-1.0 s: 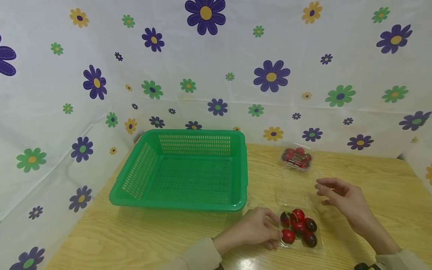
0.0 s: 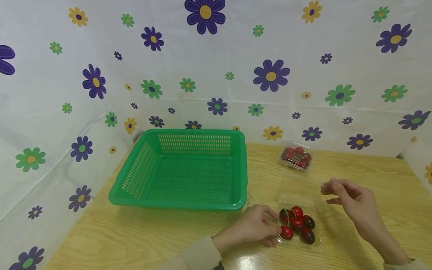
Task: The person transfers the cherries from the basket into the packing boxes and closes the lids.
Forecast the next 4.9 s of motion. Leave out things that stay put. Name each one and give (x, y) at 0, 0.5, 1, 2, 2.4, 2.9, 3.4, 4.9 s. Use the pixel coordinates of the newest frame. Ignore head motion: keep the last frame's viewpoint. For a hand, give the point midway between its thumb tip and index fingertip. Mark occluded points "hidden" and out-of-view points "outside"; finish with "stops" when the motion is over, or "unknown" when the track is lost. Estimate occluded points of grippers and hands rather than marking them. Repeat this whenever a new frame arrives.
clear plastic clamshell box of cherries: (298, 221) (298, 219) (297, 216) stops
left hand: (270, 221) (270, 219) (270, 214) (267, 209) (267, 208) (267, 212) (269, 220) (271, 222)
right hand: (313, 180) (313, 189) (309, 200) (303, 216) (304, 217) (305, 218) stops

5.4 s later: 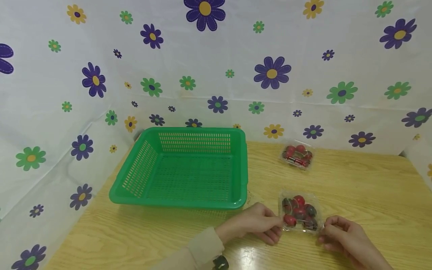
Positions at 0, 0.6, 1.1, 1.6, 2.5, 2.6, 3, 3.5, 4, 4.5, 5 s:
clear plastic clamshell box of cherries: (300, 212) (300, 212) (299, 213) (299, 213) (299, 212) (299, 212) (298, 212) (299, 210) (300, 211) (309, 204) (329, 196)
left hand: (272, 223) (272, 222) (271, 223) (271, 223) (271, 223) (271, 223) (270, 223) (271, 222) (273, 222) (251, 218) (217, 231)
right hand: (309, 220) (309, 220) (307, 221) (307, 222) (309, 222) (308, 222) (307, 223) (306, 218) (305, 217) (315, 210) (333, 204)

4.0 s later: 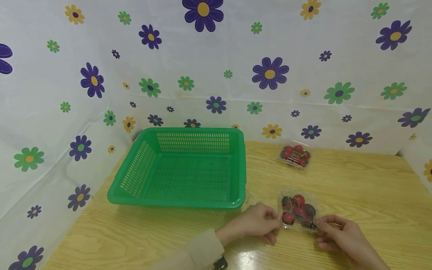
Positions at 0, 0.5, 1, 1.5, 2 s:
clear plastic clamshell box of cherries: (298, 211) (307, 203) (326, 196) stops
green plastic basket: (184, 169) (184, 169) (184, 169) (182, 168) (175, 159)
left hand: (271, 222) (250, 218) (215, 231) (195, 199) (181, 188)
right hand: (303, 216) (313, 210) (330, 204) stops

